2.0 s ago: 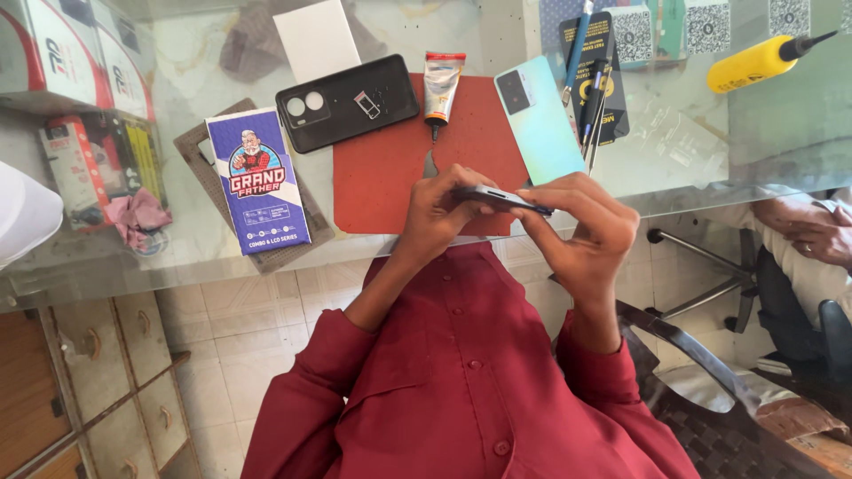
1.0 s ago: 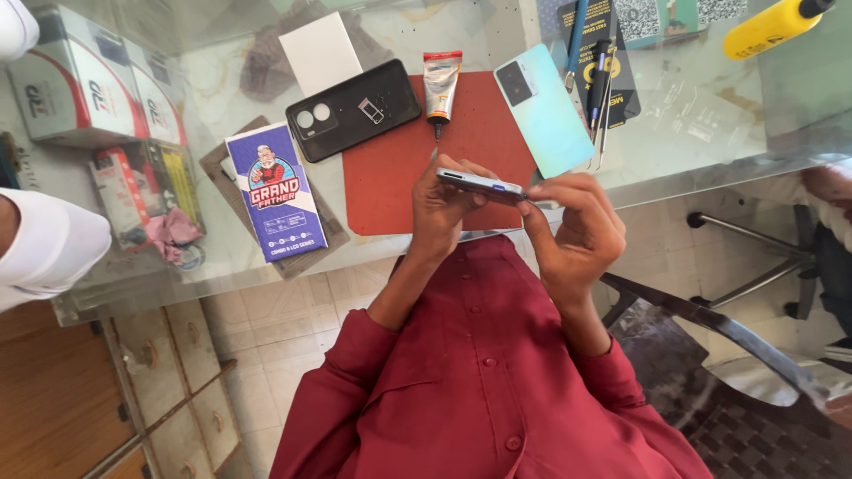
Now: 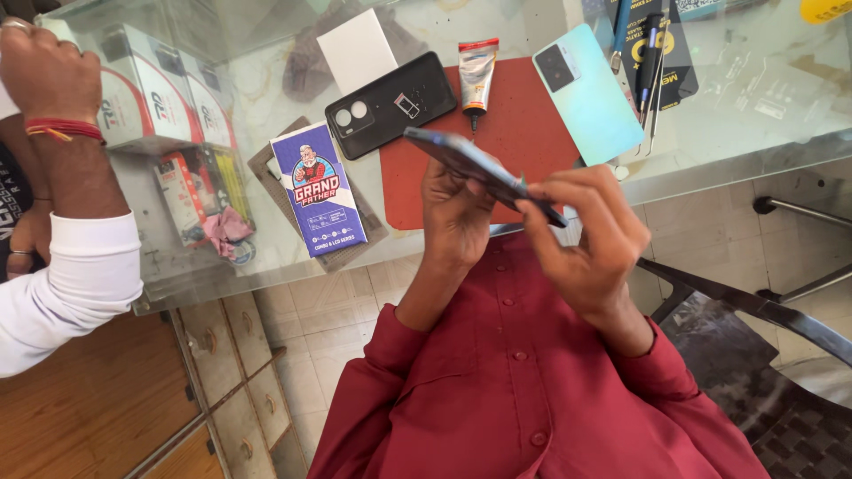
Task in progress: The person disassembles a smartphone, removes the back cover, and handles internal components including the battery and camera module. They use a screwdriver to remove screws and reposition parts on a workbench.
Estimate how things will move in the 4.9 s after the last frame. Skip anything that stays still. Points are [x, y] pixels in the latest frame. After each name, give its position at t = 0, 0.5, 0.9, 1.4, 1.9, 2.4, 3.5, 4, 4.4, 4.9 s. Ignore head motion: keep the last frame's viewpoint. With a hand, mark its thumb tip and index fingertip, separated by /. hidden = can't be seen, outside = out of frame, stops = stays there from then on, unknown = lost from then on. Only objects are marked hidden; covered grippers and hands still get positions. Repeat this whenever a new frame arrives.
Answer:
smartphone without back cover: [482, 173] [462, 149] [494, 176] [521, 182] [534, 187] [554, 208] [509, 251] [518, 257] [543, 280] [561, 284]
left hand: [477, 175]/[468, 145] [469, 159]/[439, 121] [503, 191]/[479, 152] [525, 198]/[493, 180] [532, 213]/[502, 190] [543, 243]/[510, 225] [508, 272]/[474, 261] [510, 273]/[483, 265] [530, 317]/[497, 307] [541, 322]/[508, 316]
right hand: [525, 198]/[542, 186] [525, 209]/[533, 196] [547, 178]/[541, 168] [574, 179]/[567, 172] [587, 190]/[574, 180] [604, 216]/[583, 167] [554, 257]/[549, 258] [559, 261]/[532, 223] [600, 259]/[575, 216] [601, 269]/[597, 247]

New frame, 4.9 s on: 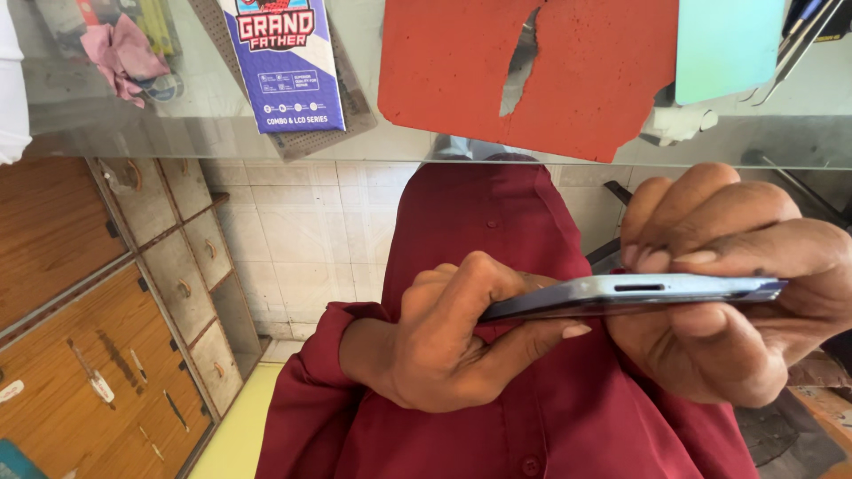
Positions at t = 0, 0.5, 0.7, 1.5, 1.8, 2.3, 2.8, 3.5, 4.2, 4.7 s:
smartphone without back cover: [626, 294] [644, 298] [624, 278] [529, 113] [548, 133] [549, 141] [561, 77] [472, 69] [503, 106] [558, 41]
left hand: [574, 326]/[531, 306] [585, 337]/[538, 311] [570, 314]/[522, 281] [471, 108]/[452, 72] [470, 129]/[447, 102] [466, 135]/[450, 92] [474, 89]/[455, 51] [443, 80]/[408, 25] [481, 119]/[447, 74] [463, 61]/[479, 37]
right hand: [705, 302]/[711, 267] [728, 292]/[733, 265] [702, 261]/[718, 224] [628, 133]/[635, 119] [654, 156]/[717, 115] [661, 176]/[728, 147] [673, 86]/[720, 53] [552, 113]/[568, 76] [541, 130]/[556, 83] [582, 57]/[581, 61]

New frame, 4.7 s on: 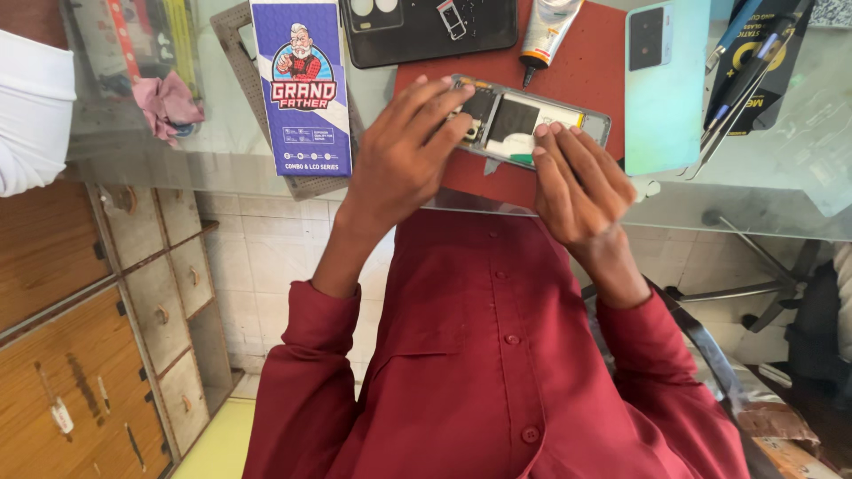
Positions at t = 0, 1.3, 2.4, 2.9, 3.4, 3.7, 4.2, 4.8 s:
black and blue precision screwdriver: [743, 80] [743, 80] [760, 55] outside outside outside outside [579, 49]
left hand: [452, 134]/[465, 119] [508, 161]/[510, 152] [545, 179]/[522, 162] [549, 162]/[541, 151] [553, 161]/[540, 159] [555, 159]/[540, 162] [553, 163]/[541, 163] [557, 166]/[538, 168]
right hand: [544, 141]/[542, 145] [552, 165]/[552, 139] [724, 105]/[746, 105] outside outside outside [591, 24]/outside [540, 65]/outside

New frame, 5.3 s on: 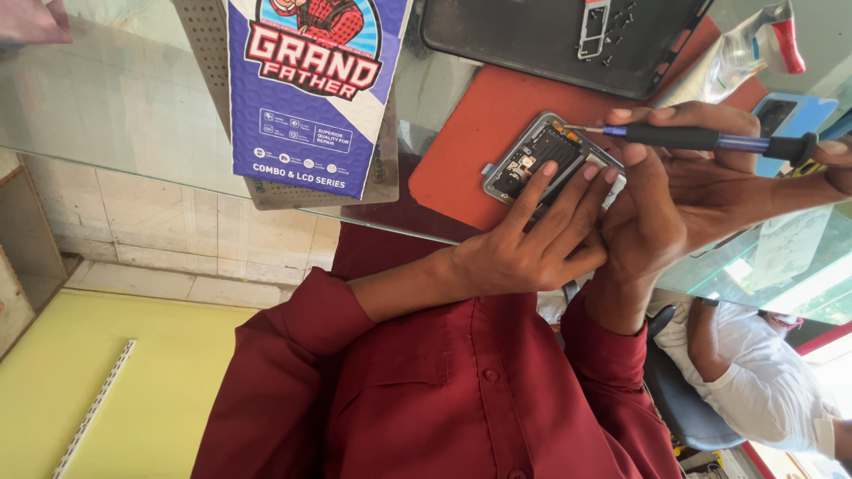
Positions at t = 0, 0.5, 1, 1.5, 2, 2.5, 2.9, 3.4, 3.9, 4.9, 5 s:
black and blue precision screwdriver: [692, 138] [694, 137] [693, 138] [695, 141] [685, 161] [617, 189] [602, 191] [610, 168] [688, 176] [772, 95] [773, 87]
left hand: [592, 233]/[565, 223] [593, 233]/[565, 223] [594, 235]/[567, 222] [595, 235]/[567, 223] [591, 233]/[573, 220] [598, 240]/[601, 206] [588, 226]/[597, 191] [596, 230]/[611, 194] [595, 233]/[588, 204] [600, 233]/[572, 214] [600, 234]/[572, 214]
right hand: [644, 134]/[841, 140] [643, 130]/[833, 128] [640, 134]/[742, 112] [643, 137]/[757, 108] [628, 151]/[726, 130] [570, 170]/[702, 237] [543, 143]/[681, 207] [564, 148]/[685, 207] [638, 129]/[789, 192] [713, 55]/outside [717, 51]/outside

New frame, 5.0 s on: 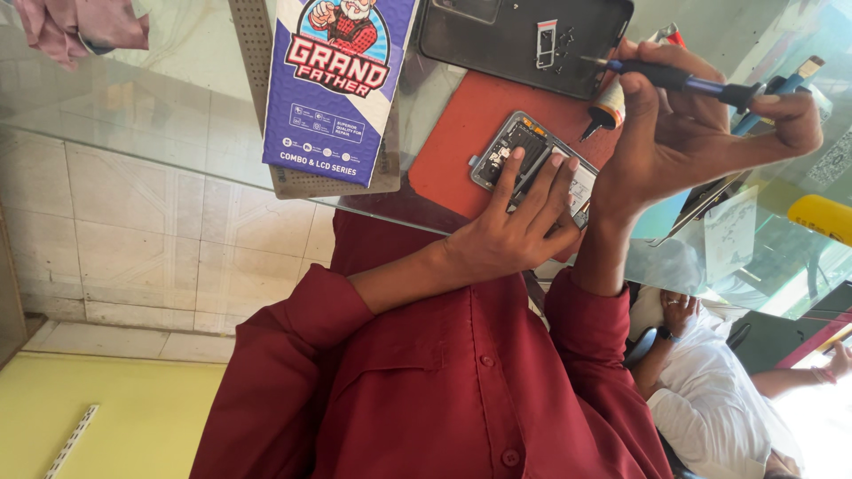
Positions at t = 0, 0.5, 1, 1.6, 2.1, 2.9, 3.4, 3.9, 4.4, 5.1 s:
black and blue precision screwdriver: [672, 79] [667, 77] [643, 156] [641, 156] [640, 157] [642, 158] [641, 157] [640, 158] [640, 161] [634, 184]
right hand: [634, 63]/[741, 102] [631, 61]/[737, 97] [621, 158]/[733, 161] [617, 156]/[722, 162] [622, 154]/[723, 162] [619, 158]/[720, 164] [621, 159]/[720, 166] [619, 156]/[719, 164] [616, 159]/[716, 173] [602, 170]/[689, 209]

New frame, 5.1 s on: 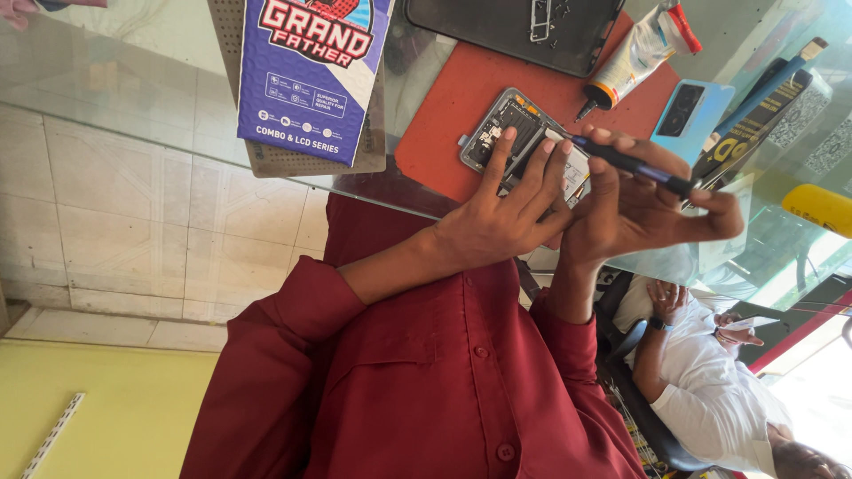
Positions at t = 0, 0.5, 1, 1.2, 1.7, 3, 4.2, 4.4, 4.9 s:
black and blue precision screwdriver: [631, 165] [590, 161] [605, 155] [600, 146] [590, 142] [666, 27] [674, 13] [677, 41] [608, 166]
left hand: [561, 211]/[543, 185] [555, 203]/[559, 177] [551, 208]/[562, 177] [549, 202]/[551, 174] [550, 206]/[562, 175] [550, 195]/[545, 179] [552, 195]/[542, 179] [553, 198]/[547, 179] [476, 193]/[471, 188]
right hand: [599, 150]/[689, 191] [560, 148]/[643, 189] [570, 127]/[652, 175] [575, 138]/[641, 168] [564, 139]/[639, 153] [625, 24]/[731, 37] [632, 6]/[755, 13] [639, 37]/[784, 37] [585, 161]/[682, 179]

